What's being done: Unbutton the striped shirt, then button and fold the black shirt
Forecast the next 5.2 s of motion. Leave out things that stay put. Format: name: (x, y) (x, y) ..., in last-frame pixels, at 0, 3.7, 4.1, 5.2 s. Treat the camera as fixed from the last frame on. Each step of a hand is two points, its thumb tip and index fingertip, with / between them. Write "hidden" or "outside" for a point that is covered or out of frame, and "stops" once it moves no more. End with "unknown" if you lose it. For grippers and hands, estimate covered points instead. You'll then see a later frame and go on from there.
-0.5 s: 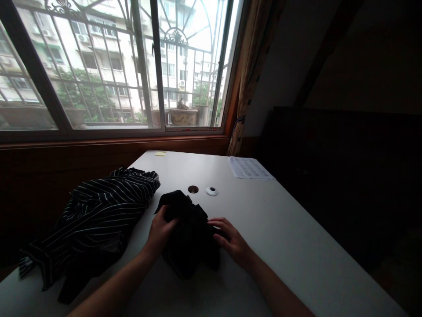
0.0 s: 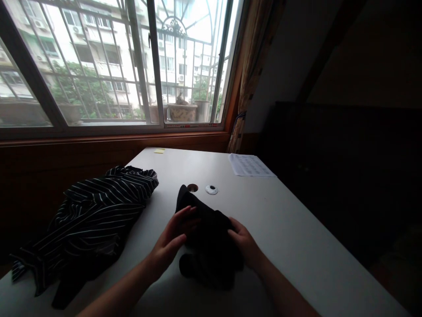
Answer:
black polo shirt: (208, 242) (212, 246) (214, 245) (212, 254)
left hand: (184, 232)/(187, 209) (146, 211)/(149, 204) (204, 278)/(211, 278) unknown
right hand: (225, 231)/(219, 224) (289, 200)/(277, 197) (238, 231)/(232, 219) (260, 216)/(256, 214)

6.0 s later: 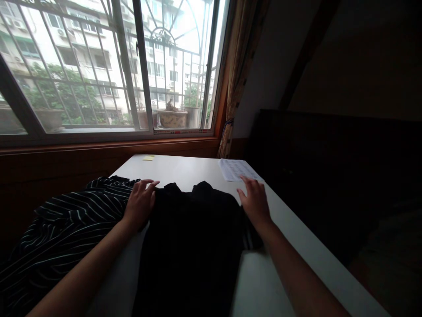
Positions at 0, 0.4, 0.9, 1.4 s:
black polo shirt: (191, 251) (185, 250) (201, 255) (198, 252)
left hand: (154, 192)/(160, 183) (140, 261)/(157, 257) (156, 260)/(169, 253) (171, 229)/(173, 219)
right hand: (240, 190)/(238, 178) (221, 296)/(216, 281) (255, 250)/(248, 251) (225, 222)/(223, 212)

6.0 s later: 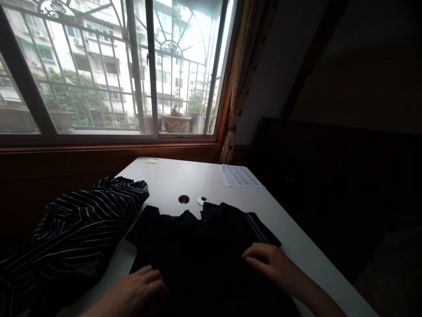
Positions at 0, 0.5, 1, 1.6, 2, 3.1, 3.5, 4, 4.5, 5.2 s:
black polo shirt: (204, 269) (203, 266) (205, 277) (200, 276) (199, 273) (201, 269) (202, 266) stops
right hand: (248, 261)/(244, 261) (241, 219)/(242, 212) (273, 240)/(277, 240) (220, 213)/(223, 216) (228, 223)/(225, 223) (231, 217)/(234, 219) (234, 215)/(236, 215) (212, 228)/(212, 217) (247, 225)/(242, 216) (272, 228)/(280, 235)

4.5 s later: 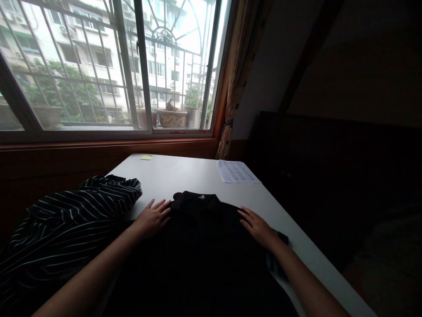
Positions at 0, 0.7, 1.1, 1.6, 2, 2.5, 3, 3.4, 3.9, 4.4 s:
black polo shirt: (198, 262) (199, 263) (197, 262) (196, 262) (195, 269) (195, 266) (195, 263) (194, 270) (193, 274) (192, 269)
left hand: (169, 218)/(174, 210) (135, 215)/(143, 216) (157, 224)/(169, 215) (168, 245)/(174, 227) (162, 272)/(171, 248) (185, 229)/(183, 222) (179, 232)/(185, 224) (182, 255)/(186, 234) (185, 233)/(187, 230) (185, 238)/(192, 236)
right hand: (242, 221)/(238, 212) (268, 224)/(275, 230) (254, 219)/(252, 217) (219, 243)/(218, 228) (222, 268)/(218, 245) (206, 223)/(207, 215) (209, 225)/(210, 217) (211, 235)/(210, 225) (208, 232)/(210, 224) (206, 240)/(199, 238)

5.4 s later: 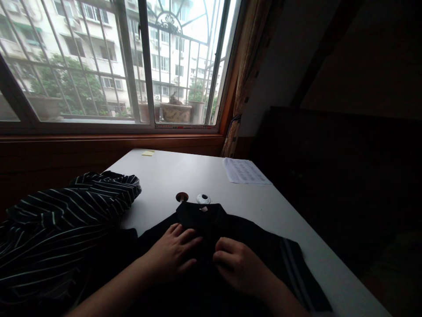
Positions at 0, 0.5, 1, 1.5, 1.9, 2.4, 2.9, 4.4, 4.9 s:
black polo shirt: (201, 278) (203, 279) (204, 278) (205, 276) (205, 275) (206, 271) (204, 275) (204, 280) (204, 282)
left hand: (194, 262)/(204, 239) (201, 271)/(210, 264) (201, 273)/(206, 270) (201, 275)/(204, 272) (204, 270)/(205, 269) (206, 261)/(202, 265) (204, 264)/(200, 266) stops

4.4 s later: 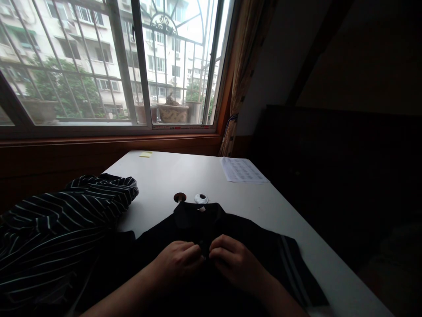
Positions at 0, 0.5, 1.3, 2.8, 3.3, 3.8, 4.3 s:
left hand: (201, 262)/(198, 265) (202, 263)/(197, 267) (202, 263)/(197, 269) (202, 263)/(197, 270) (201, 268)/(204, 266) (203, 270)/(209, 265) (202, 270)/(205, 268)
right hand: (217, 258)/(211, 261) (215, 259)/(210, 261) (214, 260)/(215, 262) (208, 260)/(210, 263) stops

